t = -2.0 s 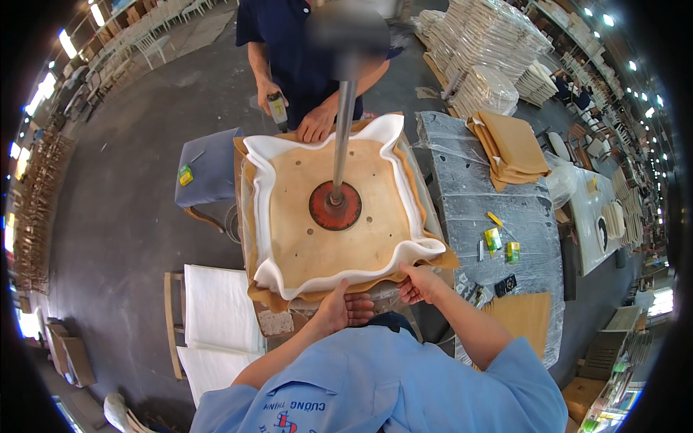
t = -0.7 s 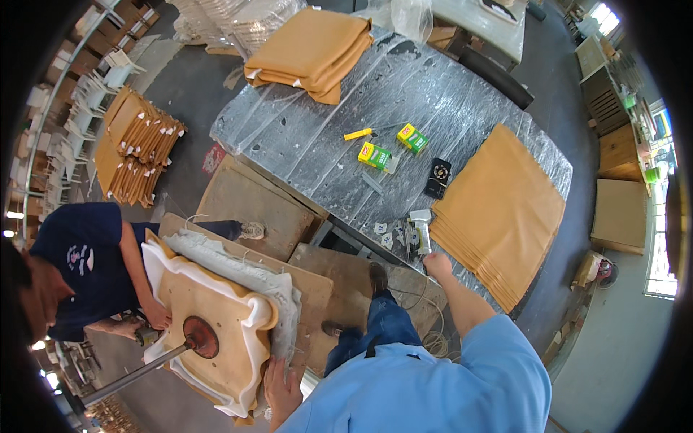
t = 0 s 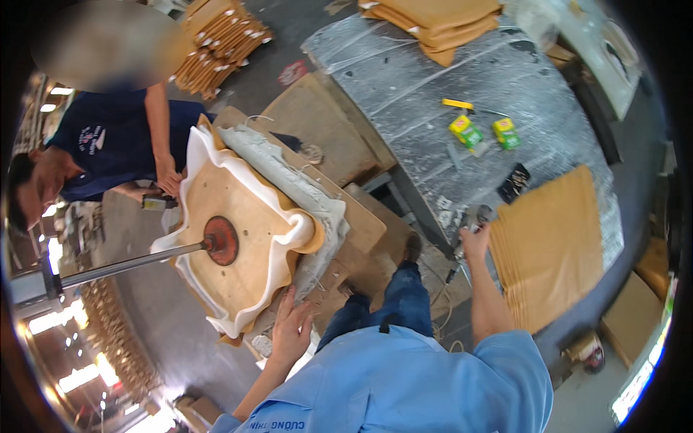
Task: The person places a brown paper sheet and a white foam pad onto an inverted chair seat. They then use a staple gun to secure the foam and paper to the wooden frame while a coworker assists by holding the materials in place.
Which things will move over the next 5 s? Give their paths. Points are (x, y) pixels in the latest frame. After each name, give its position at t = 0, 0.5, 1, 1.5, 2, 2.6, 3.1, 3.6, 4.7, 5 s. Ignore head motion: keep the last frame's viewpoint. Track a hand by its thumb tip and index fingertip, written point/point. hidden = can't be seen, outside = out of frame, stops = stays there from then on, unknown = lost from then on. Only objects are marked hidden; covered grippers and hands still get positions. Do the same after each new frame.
gray pneumatic staple gun: (472, 224) (428, 281) (374, 287) (312, 291) (292, 264) (301, 251) (294, 255) stops
left hand: (310, 317)/(308, 304) (296, 313)/(297, 301) (306, 274)/(298, 263) (307, 263)/(300, 255) (301, 248)/(299, 243) (304, 257)/(298, 250) (298, 249)/(300, 248) (297, 248)/(299, 249) (277, 305)/(273, 299) (278, 301)/(274, 298)
right hand: (459, 228)/(477, 220) (427, 277)/(444, 259) (377, 278)/(385, 263) (331, 291)/(338, 276) (304, 261)/(314, 257) (310, 251)/(319, 248) (307, 258)/(317, 253) (300, 257)/(311, 252) (293, 256)/(306, 246) (293, 258)/(308, 244)

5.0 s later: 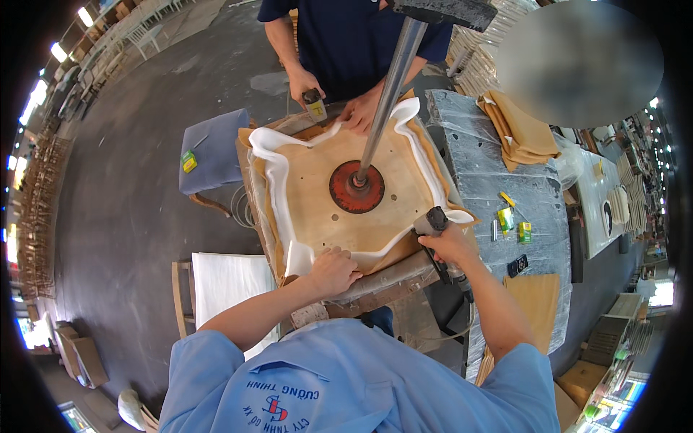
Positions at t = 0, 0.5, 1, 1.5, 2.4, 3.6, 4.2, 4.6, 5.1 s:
gray pneumatic staple gun: (435, 233) (437, 236) (397, 276) (392, 271) (445, 251) (439, 241) (437, 241) (437, 235) (432, 240)
left hand: (360, 277)/(349, 273) (361, 270)/(351, 271) (365, 261)/(358, 266) (368, 262)/(361, 267) (405, 250)/(401, 235) (413, 246)/(409, 242) (408, 243)/(406, 241) (407, 247)/(402, 241) (406, 245)/(400, 243)
right hand: (419, 239)/(427, 235) (419, 243)/(429, 242) (381, 282)/(386, 284) (376, 277)/(384, 280) (432, 253)/(434, 249) (425, 245)/(432, 243) (423, 250)/(431, 248) (422, 243)/(430, 242) (417, 246)/(426, 249)

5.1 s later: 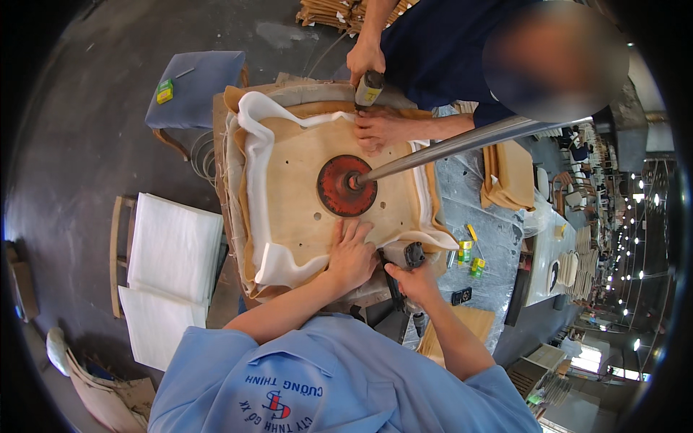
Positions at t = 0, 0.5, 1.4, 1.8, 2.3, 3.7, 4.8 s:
gray pneumatic staple gun: (403, 263) (399, 267) (396, 271) (397, 264) (390, 266) (384, 273) (377, 275)
left hand: (375, 259)/(369, 255) (371, 261)/(368, 257) (367, 261)/(361, 258) (361, 261)/(356, 254) (358, 262)/(355, 254) (353, 267)/(345, 222) (350, 264)/(343, 224)
right hand: (387, 265)/(394, 269) (383, 270)/(389, 274) (381, 276)/(385, 276) (380, 268)/(386, 273) (374, 272)/(380, 273) (369, 279)/(373, 279) (360, 278)/(366, 283)

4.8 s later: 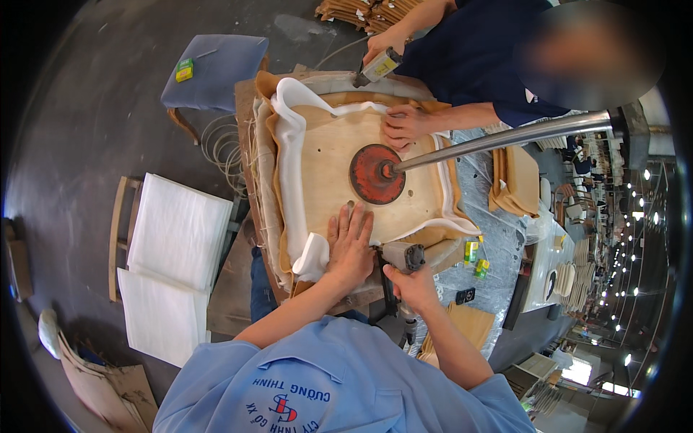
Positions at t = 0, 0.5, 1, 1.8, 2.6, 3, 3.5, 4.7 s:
gray pneumatic staple gun: (401, 264) (405, 261) (405, 263) (390, 342) (384, 308) (397, 305) (405, 298) (408, 274)
left hand: (372, 254)/(370, 213) (371, 252)/(366, 211) (369, 251)/(367, 214) (363, 285)/(370, 266) (346, 270)/(353, 262) (378, 273)/(378, 262) (383, 267)/(377, 264) (383, 264)/(378, 260)
right hand: (384, 266)/(389, 272) (388, 260)/(391, 264) (390, 265)/(393, 265) (377, 341)/(383, 332) (371, 303)/(374, 301) (384, 301)/(387, 299) (392, 297)/(393, 296) (394, 270)/(397, 273)

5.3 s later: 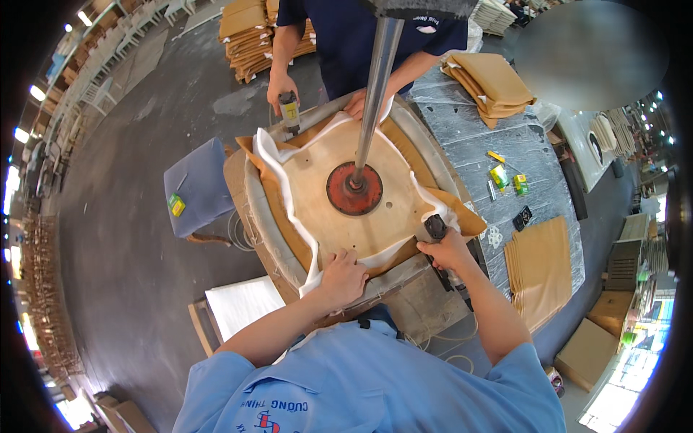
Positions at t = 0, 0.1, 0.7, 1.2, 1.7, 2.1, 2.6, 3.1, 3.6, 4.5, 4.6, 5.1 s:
gray pneumatic staple gun: (435, 238) (437, 239) (436, 255) (402, 273) (399, 268) (437, 273) (441, 250) (440, 245) (434, 248) (427, 254) (424, 254) (421, 256)
left hand: (367, 279)/(360, 275) (371, 279)/(363, 275) (379, 272)/(373, 273) (379, 268)/(374, 271) (376, 269)/(374, 271) (400, 258)/(394, 247) (416, 246)/(412, 242) (415, 247)/(412, 242) (412, 250)/(408, 246) (405, 253)/(398, 250) (405, 252)/(398, 249) (399, 255)/(393, 248)
right hand: (418, 245)/(428, 240) (419, 246)/(430, 241) (418, 261)/(427, 257) (388, 277)/(392, 279) (382, 272)/(389, 272) (422, 270)/(425, 268) (425, 251)/(430, 253) (423, 247)/(431, 247) (418, 253)/(427, 250) (411, 259)/(419, 254) (410, 258)/(417, 253) (405, 260)/(414, 258)

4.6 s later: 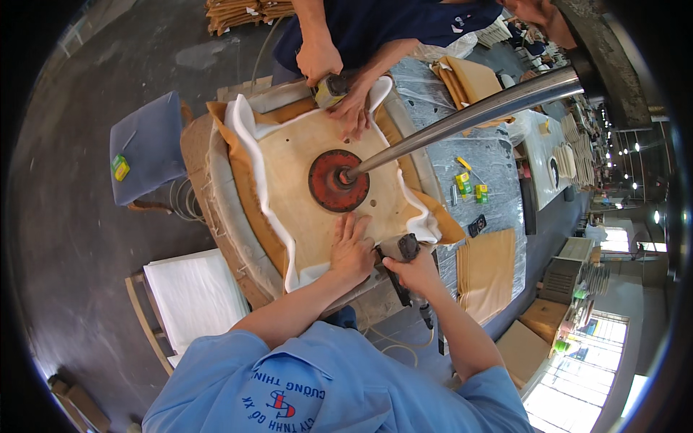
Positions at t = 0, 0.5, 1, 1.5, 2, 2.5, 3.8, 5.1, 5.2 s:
gray pneumatic staple gun: (398, 258) (396, 260) (392, 261) (390, 263) (388, 263) (385, 266) (423, 302) (434, 305) (444, 294)
left hand: (376, 252)/(369, 247) (369, 253)/(364, 245) (363, 255)/(360, 246) (360, 255)/(360, 241) (358, 258)/(354, 221) (348, 251)/(354, 220) (327, 295)/(335, 267) (334, 300)/(346, 288) (340, 294)/(354, 281)
right hand: (385, 261)/(390, 255) (381, 263)/(387, 260) (376, 265)/(384, 263) (373, 266)/(381, 266) (371, 269)/(381, 268) (369, 270)/(379, 270) (413, 299)/(418, 297) (429, 302)/(430, 303) (441, 292)/(442, 290)

